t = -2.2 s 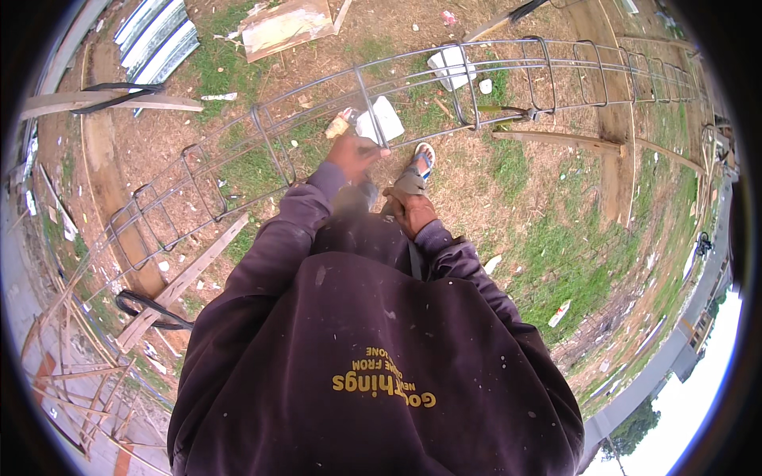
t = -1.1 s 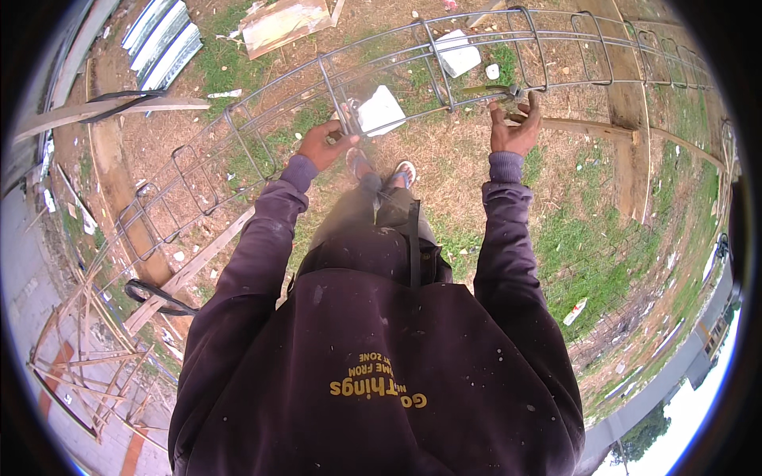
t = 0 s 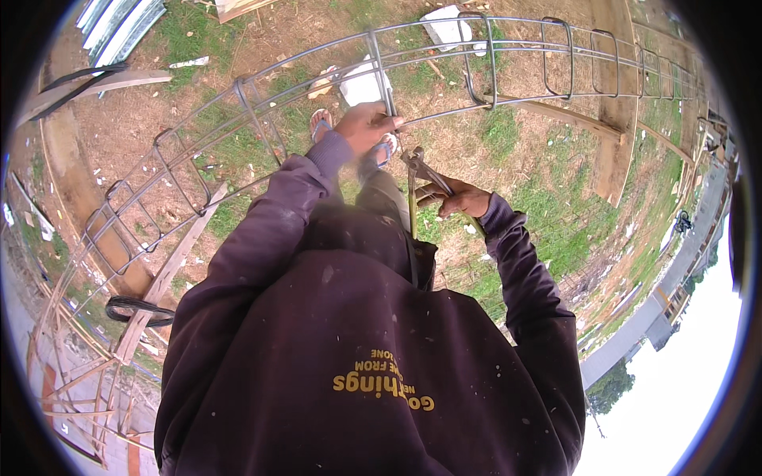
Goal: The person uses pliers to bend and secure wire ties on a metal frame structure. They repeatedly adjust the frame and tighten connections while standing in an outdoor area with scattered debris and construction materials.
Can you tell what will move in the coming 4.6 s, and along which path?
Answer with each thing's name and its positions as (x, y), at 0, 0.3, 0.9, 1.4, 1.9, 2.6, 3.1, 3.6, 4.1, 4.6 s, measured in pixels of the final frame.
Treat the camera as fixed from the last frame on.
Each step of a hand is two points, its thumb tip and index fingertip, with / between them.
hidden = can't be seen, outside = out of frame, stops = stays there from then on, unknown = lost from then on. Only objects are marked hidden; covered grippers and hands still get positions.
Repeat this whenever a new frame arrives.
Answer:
pliers with yellow-green handles: (431, 186) (422, 172) (523, 172) hidden (443, 186) (437, 170) (436, 180) (427, 184) (427, 185) (426, 171)
right hand: (445, 213)/(420, 172) (429, 198)/(409, 152) (510, 217)/(532, 160) unknown

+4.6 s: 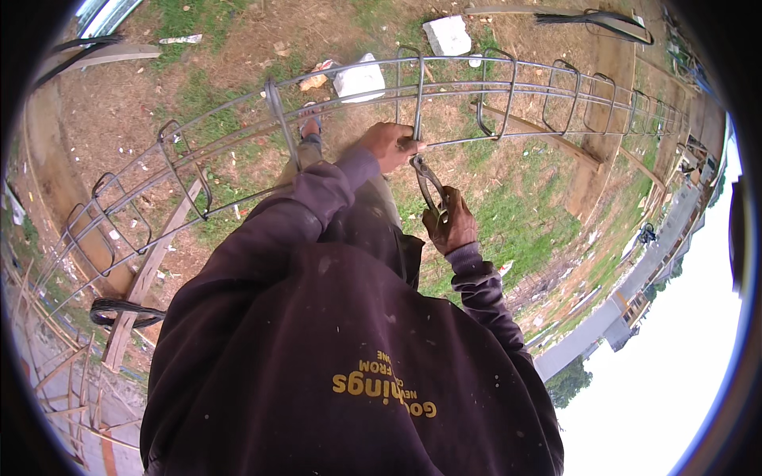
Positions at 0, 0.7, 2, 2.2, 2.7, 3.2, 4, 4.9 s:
pliers with yellow-green handles: (431, 190) (428, 176) (429, 199) (429, 181) (427, 173) (443, 176) (438, 186) (519, 197)
left hand: (424, 148)/(414, 146) (423, 146)/(413, 141) (407, 136)/(401, 132) (407, 131)/(398, 127) (406, 150)/(391, 142) (437, 146)/(443, 160) (430, 149)/(435, 158) (503, 209)/(522, 197)
right hand: (430, 210)/(447, 187) (417, 187)/(435, 191) (430, 225)/(428, 222) (440, 210)/(452, 187) (437, 197)/(445, 188) (454, 200)/(465, 185) (442, 219)/(437, 203) (507, 190)/(514, 172)

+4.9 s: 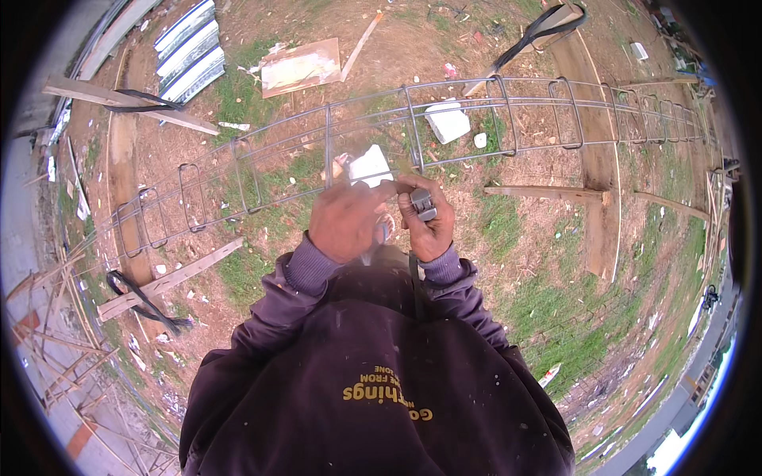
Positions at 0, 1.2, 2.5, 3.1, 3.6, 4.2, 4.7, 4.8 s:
left hand: (377, 207)/(393, 189) (389, 177)/(388, 165) (413, 169)/(405, 167) (420, 168)/(406, 172) (419, 165)/(409, 171) (413, 162)/(405, 172) (420, 167)/(403, 175) (424, 167)/(405, 170)
right hand: (400, 199)/(403, 178) (421, 227)/(414, 232) (417, 192)/(414, 192) (422, 192)/(416, 190) (422, 153)/(425, 148) (428, 183)/(429, 175) (410, 201)/(416, 200) (406, 200)/(413, 199)

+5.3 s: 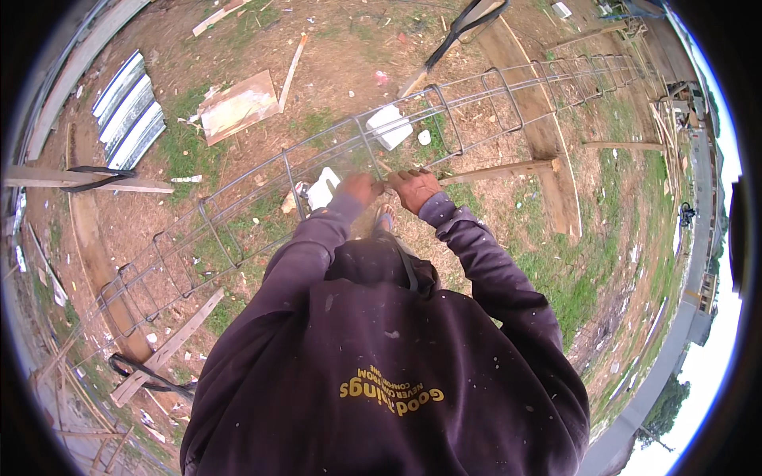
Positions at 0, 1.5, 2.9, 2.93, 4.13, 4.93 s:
pliers with yellow-green handles: hidden (366, 213) (418, 195) (418, 195) (415, 212) (426, 186)
left hand: (384, 185)/(371, 190) (388, 184)/(370, 191) (391, 182)/(384, 197) (391, 182)/(385, 198) (384, 184)/(374, 189) (387, 179)/(374, 189)
right hand: (398, 188)/(394, 181) (343, 222)/(353, 209) (436, 205)/(414, 185) (436, 204)/(414, 184) (416, 227)/(429, 209) (436, 198)/(437, 176)

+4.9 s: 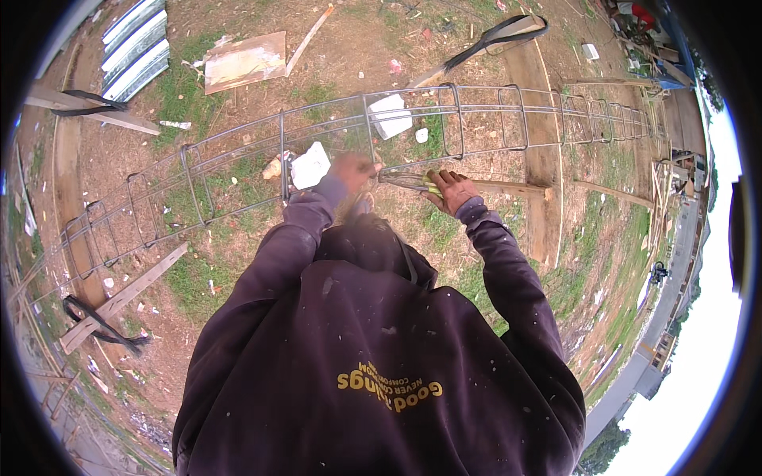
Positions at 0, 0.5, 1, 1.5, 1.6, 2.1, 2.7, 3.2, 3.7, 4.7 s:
pliers with yellow-green handles: (417, 183) (413, 191) (404, 208) (405, 210) (413, 206) (407, 212) (399, 210) (385, 229) (324, 263) (283, 145)
left hand: (380, 167)/(364, 173) (379, 166)/(363, 175) (376, 167)/(362, 173) (368, 172)/(357, 165) (371, 198)/(361, 194) (412, 183)/(409, 188) (412, 182)/(410, 197) (370, 213)/(369, 233) (304, 317)/(303, 307) (254, 232)/(248, 224)
right hand: (425, 197)/(431, 176) (426, 204)/(431, 189) (415, 227)/(425, 213) (417, 237)/(427, 216) (425, 228)/(438, 209) (424, 236)/(429, 221) (410, 249)/(414, 235) (410, 239)/(398, 240) (325, 277)/(321, 269) (281, 144)/(282, 146)

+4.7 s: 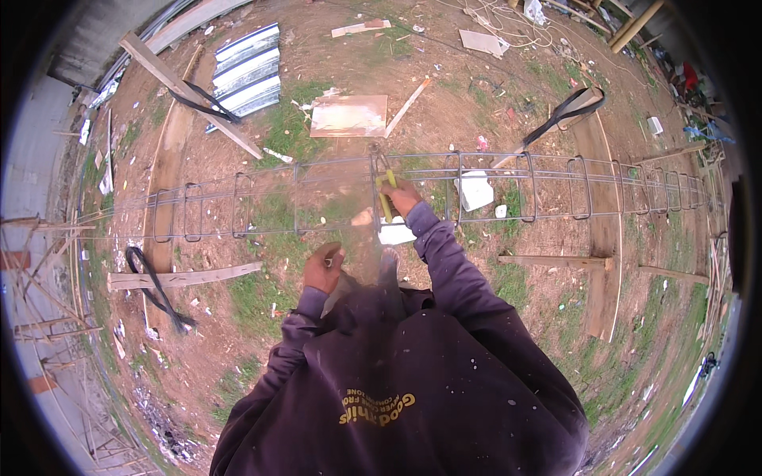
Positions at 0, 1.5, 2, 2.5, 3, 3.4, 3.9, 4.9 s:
pliers with yellow-green handles: (383, 186) (503, 192) (463, 272) (455, 251) (543, 192) (513, 185) (465, 247) (452, 255)
left hand: (342, 252)/(338, 245) (394, 174)/(386, 154) (448, 173)/(444, 151) stops
right hand: (382, 185)/(381, 187) (487, 213)/(493, 202) (451, 288)/(453, 286) (450, 266)/(455, 271) (530, 209)/(532, 216) (501, 205)/(505, 207) (458, 263)/(465, 266) (451, 274)/(459, 272)

